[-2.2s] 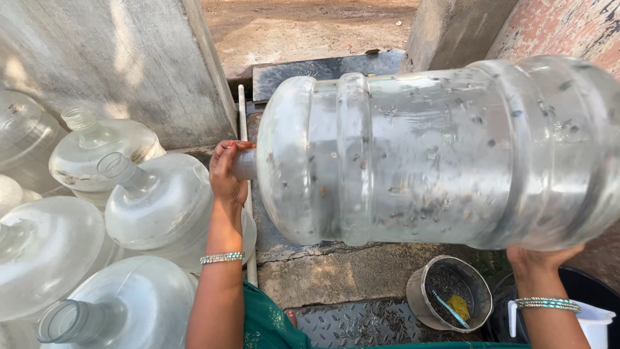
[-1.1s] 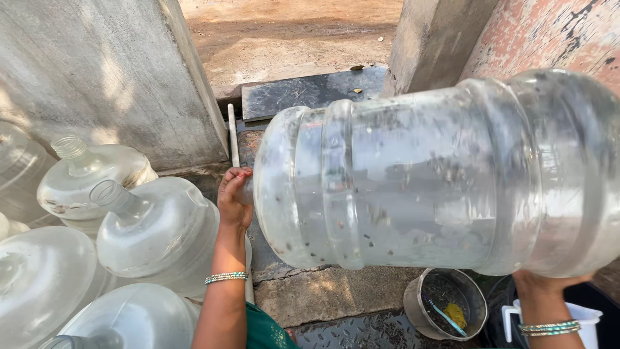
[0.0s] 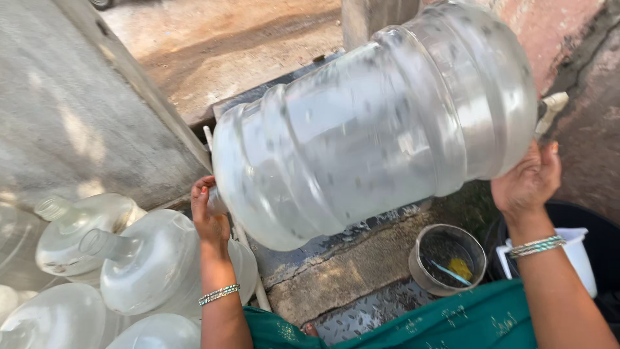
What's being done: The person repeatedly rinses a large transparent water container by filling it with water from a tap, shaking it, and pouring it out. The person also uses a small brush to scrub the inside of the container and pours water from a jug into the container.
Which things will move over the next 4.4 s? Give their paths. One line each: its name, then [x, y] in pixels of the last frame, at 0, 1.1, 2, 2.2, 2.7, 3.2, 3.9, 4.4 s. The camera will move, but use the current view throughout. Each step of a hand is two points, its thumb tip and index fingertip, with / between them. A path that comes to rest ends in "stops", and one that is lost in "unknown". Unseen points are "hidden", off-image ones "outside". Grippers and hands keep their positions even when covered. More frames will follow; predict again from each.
large transparent water container: [373, 131] [363, 126] [360, 238] [357, 158] [372, 150] [363, 239] [380, 142] [354, 246]
left hand: [206, 192]/[210, 184] [202, 183]/[191, 166] [252, 205]/[246, 226] [221, 183]/[217, 178] [198, 180]/[202, 184] [249, 202]/[245, 225] [208, 179]/[211, 179] [241, 203]/[238, 231]
right hand: [543, 154]/[506, 129] [535, 156]/[513, 126] [435, 194]/[446, 212] [462, 173]/[466, 157] [504, 167]/[485, 148] [444, 186]/[454, 207] [498, 157]/[478, 140] [436, 195]/[443, 215]

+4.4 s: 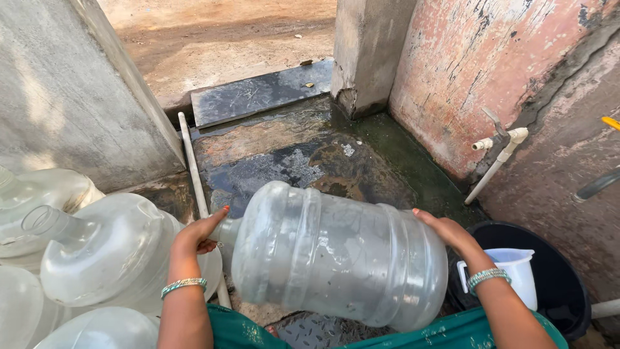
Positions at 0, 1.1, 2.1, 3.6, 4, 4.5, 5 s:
large transparent water container: [337, 255] [343, 233] [348, 172] [343, 251] [372, 133] [348, 184] [327, 206]
left hand: [226, 204]/[219, 233] [222, 191]/[221, 216] [211, 176]/[224, 186] [226, 196]/[214, 217] [183, 176]/[180, 164] [207, 176]/[217, 185] [195, 186]/[197, 186]
right hand: [419, 210]/[424, 231] [435, 203]/[444, 224] [472, 181]/[453, 172] [424, 209]/[430, 229] [519, 189]/[489, 155] [472, 180]/[440, 179] [429, 196]/[419, 199]

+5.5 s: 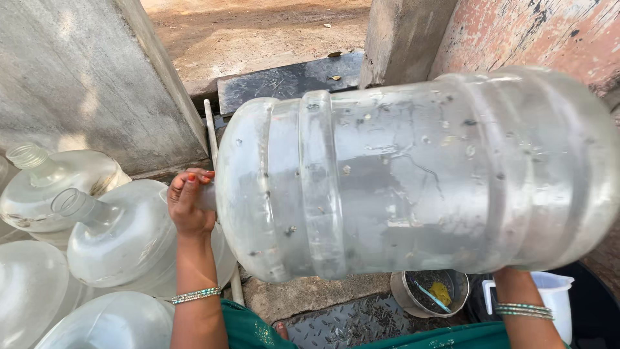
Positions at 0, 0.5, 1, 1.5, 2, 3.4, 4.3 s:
large transparent water container: [412, 179] [354, 250] [414, 162] [374, 185] [365, 197] [386, 162] [347, 248]
left hand: [194, 178]/[199, 178] [239, 196]/[219, 204] [208, 184]/[209, 175] [213, 173]/[229, 175] [226, 181]/[228, 181] [187, 191]/[190, 177] [221, 180]/[224, 209]
right hand: [535, 196]/[504, 172] [447, 218]/[445, 234] [582, 214]/[549, 193] [528, 199]/[480, 185] [472, 207]/[472, 195] [570, 238]/[536, 204] [438, 219]/[434, 236]

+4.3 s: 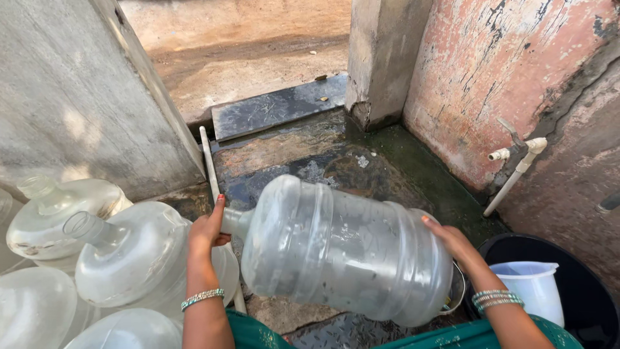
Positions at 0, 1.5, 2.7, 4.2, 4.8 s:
large transparent water container: [346, 252] [346, 199] [347, 229] [369, 159] [349, 221]
left hand: [223, 196]/[227, 225] [178, 199]/[199, 185] [223, 201]/[221, 217] [193, 196]/[198, 190] [220, 190]/[229, 202]
right hand: [428, 218]/[427, 236] [449, 208]/[446, 200] [438, 217]/[433, 219] [512, 210]/[487, 190] [464, 202]/[435, 211]

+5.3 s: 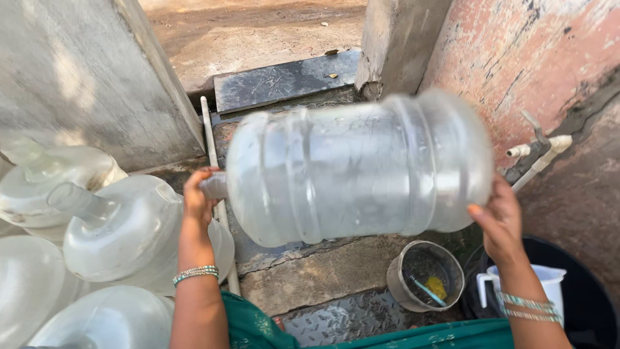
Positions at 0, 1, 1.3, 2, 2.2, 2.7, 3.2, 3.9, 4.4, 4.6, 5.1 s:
large transparent water container: [358, 170] [323, 248] [382, 156] [353, 189] [333, 238] [381, 130] [390, 145] [360, 149] [375, 157] [347, 188] [358, 168]
left hand: [206, 173]/[217, 171] [200, 164]/[208, 173] [189, 171]/[207, 162] [195, 165]/[211, 163] [203, 169]/[202, 182] [148, 175]/[173, 161] [201, 149]/[219, 149] [189, 164]/[184, 145] [191, 159]/[193, 157] [200, 158]/[216, 168] [205, 165]/[215, 160]
right hand: [477, 210]/[480, 179] [422, 224]/[414, 235] [509, 205]/[503, 175] [475, 196]/[454, 194] [435, 218]/[425, 228] [553, 208]/[535, 159] [532, 180]/[510, 154] [491, 187]/[482, 176] [508, 182]/[479, 165] [468, 189]/[445, 189] [470, 186]/[463, 175]

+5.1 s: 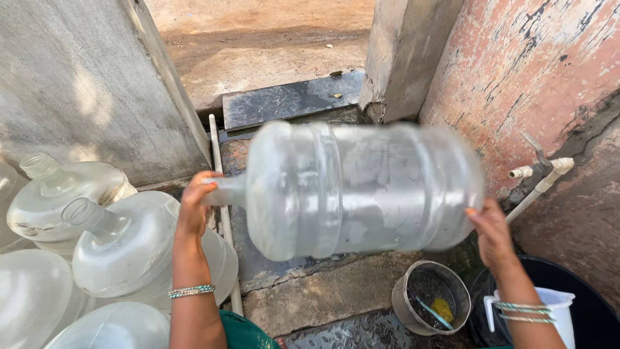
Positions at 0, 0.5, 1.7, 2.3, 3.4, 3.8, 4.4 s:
large transparent water container: [362, 190] [396, 178] [385, 189] [337, 269] [354, 262] [379, 191] [391, 183]
left hand: [212, 183]/[222, 178] [201, 175]/[206, 174] [198, 177]/[210, 180] [220, 187]/[222, 217] [233, 195]/[233, 212] [230, 184]/[227, 179] [220, 174]/[225, 176]
right hand: [473, 211]/[466, 200] [535, 217]/[500, 181] [542, 211]/[505, 184] [429, 243]/[426, 253] [446, 232]/[440, 246] [505, 214]/[498, 192] [541, 218]/[506, 194]

